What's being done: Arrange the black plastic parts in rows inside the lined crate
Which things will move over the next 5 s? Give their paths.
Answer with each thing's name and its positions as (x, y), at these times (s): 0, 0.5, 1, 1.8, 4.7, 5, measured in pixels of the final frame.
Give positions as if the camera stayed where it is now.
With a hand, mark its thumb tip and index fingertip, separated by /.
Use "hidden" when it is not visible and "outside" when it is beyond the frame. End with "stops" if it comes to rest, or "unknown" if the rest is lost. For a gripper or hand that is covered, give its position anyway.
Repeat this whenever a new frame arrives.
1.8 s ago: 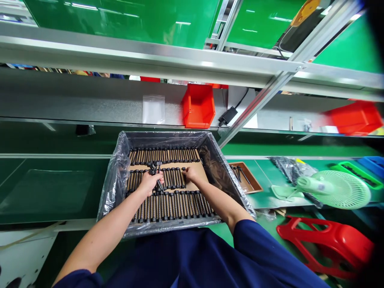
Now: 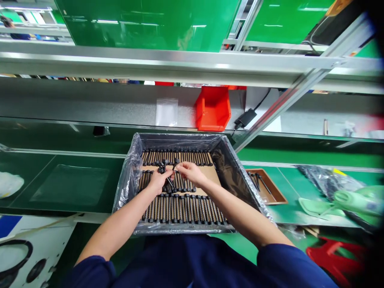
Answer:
bunch of black plastic rods: (165, 174) (165, 174) (166, 175) (171, 177) (170, 182) (173, 183)
black plastic rod: (175, 167) (196, 167) (199, 180) (198, 177) hidden hidden
left hand: (174, 171)/(171, 172) (173, 170)/(169, 172) (174, 177)/(173, 174) (181, 180)/(177, 175) (179, 178)/(177, 177) (184, 183)/(180, 181)
right hand: (175, 166)/(179, 171) (194, 167)/(193, 167) (200, 183)/(196, 182) (176, 178)/(178, 183) (202, 179)/(200, 179) (178, 178)/(180, 184)

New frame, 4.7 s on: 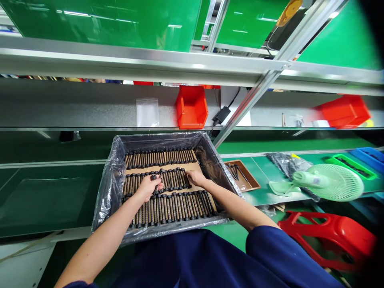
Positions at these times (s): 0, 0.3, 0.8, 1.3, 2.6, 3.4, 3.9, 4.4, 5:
black plastic rod: hidden (166, 178) (193, 172) (190, 175) hidden hidden hidden hidden hidden
left hand: (164, 178)/(162, 177) (169, 183)/(165, 182) (165, 180)/(163, 180) (164, 178)/(163, 177) (167, 189)/(167, 173) (161, 179)/(157, 169) (185, 208)/(174, 202) (186, 206)/(177, 202) (185, 207)/(179, 204)
right hand: (187, 176)/(185, 176) (162, 179)/(165, 184) (191, 171)/(192, 172) (189, 171)/(189, 172) (190, 177)/(192, 177) (247, 168)/(246, 171) (216, 174)/(222, 177) (210, 177)/(219, 170) (221, 177)/(223, 174)

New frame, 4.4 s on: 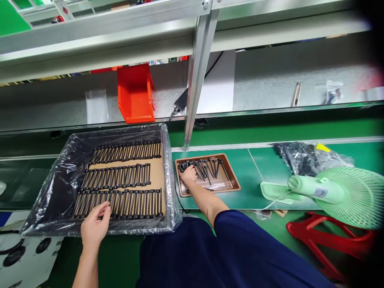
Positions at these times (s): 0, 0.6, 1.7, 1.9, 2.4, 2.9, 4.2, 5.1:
bunch of black plastic rods: (187, 168) (194, 167) (45, 188) (35, 190) (33, 189) (26, 185) (24, 186) (32, 186)
black plastic rod: hidden hidden hidden hidden (133, 164) (153, 166) (159, 165) (143, 173)
left hand: (110, 208)/(108, 202) (110, 208)/(110, 204) (106, 179)/(110, 174) (100, 180)/(104, 175) (97, 177)/(101, 176) (90, 174)/(93, 173) (89, 176)/(93, 174) (96, 178)/(101, 177)
right hand: (181, 173)/(194, 165) (192, 173)/(197, 170) (99, 188)/(100, 176) (99, 179)/(99, 180) (126, 161)/(131, 164) (152, 165)/(152, 164) (156, 167)/(158, 169) (135, 166)/(138, 169)

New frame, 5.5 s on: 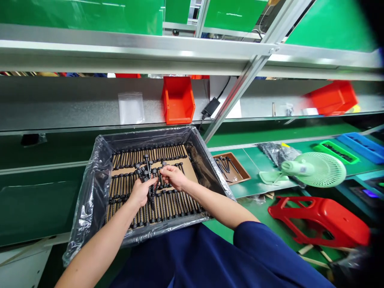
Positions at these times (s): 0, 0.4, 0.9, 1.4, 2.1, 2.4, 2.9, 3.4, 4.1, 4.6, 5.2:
black plastic rod: (163, 171) (184, 169) (185, 172) (186, 171) hidden hidden hidden hidden hidden hidden hidden
black plastic rod: hidden hidden hidden hidden (160, 174) (184, 163) (188, 169) hidden hidden hidden hidden
black plastic rod: hidden hidden hidden hidden hidden hidden hidden (157, 168) (187, 164) (189, 170) (187, 170)
right hand: (160, 169)/(164, 173) (187, 166)/(183, 166) (188, 175)/(186, 176) (188, 173)/(187, 174) (157, 177)/(161, 179) (184, 163)/(185, 164) (188, 171)/(189, 170) (156, 175)/(158, 178) (189, 160)/(187, 161) (190, 171)/(191, 168) (183, 162)/(183, 164)

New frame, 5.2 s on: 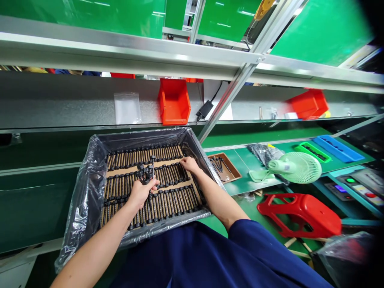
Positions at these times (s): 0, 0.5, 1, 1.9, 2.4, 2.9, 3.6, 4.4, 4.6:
bunch of black plastic rods: (146, 175) (148, 178) (148, 178) (148, 177) (149, 178) (151, 179) (151, 178) (151, 179) (154, 181)
black plastic rod: hidden (167, 163) (187, 167) (187, 169) (188, 169) hidden hidden hidden hidden
left hand: (158, 179)/(157, 179) (160, 182)/(159, 180) (160, 182)/(159, 181) (160, 181)/(159, 182) (161, 184)/(160, 186) (162, 184)/(160, 186) (163, 184)/(161, 188) (162, 184)/(161, 187) (164, 189)/(162, 186)
right hand: (179, 163)/(179, 165) (166, 160)/(169, 163) (186, 166)/(188, 166) (187, 166)/(187, 165) (154, 173)/(146, 168) (189, 167)/(188, 167) (187, 169)/(187, 169) (175, 162)/(173, 162) (155, 172)/(149, 164)

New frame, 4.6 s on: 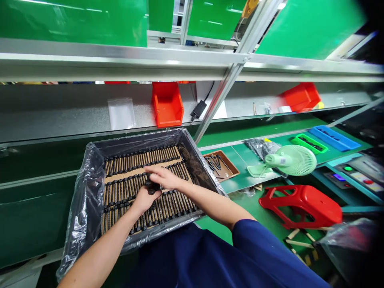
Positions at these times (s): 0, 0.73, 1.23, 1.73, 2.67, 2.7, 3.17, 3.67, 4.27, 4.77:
bunch of black plastic rods: (152, 185) (233, 155) (233, 156) (218, 160) (219, 161) (220, 161) (223, 161) (222, 164) stops
left hand: (162, 192)/(160, 189) (245, 160)/(233, 154) (237, 156)/(235, 157) (219, 161)/(215, 159) (221, 165)/(215, 163) (221, 164)/(215, 162) (225, 161)/(222, 158) (216, 178)/(215, 180) (208, 175)/(206, 174) (202, 171)/(199, 170)
right hand: (152, 177)/(146, 169) (279, 177)/(269, 169) (336, 237)/(318, 234) (317, 226)/(305, 229) (296, 196)/(288, 199) (297, 196)/(289, 200) (303, 197)/(296, 202) unknown

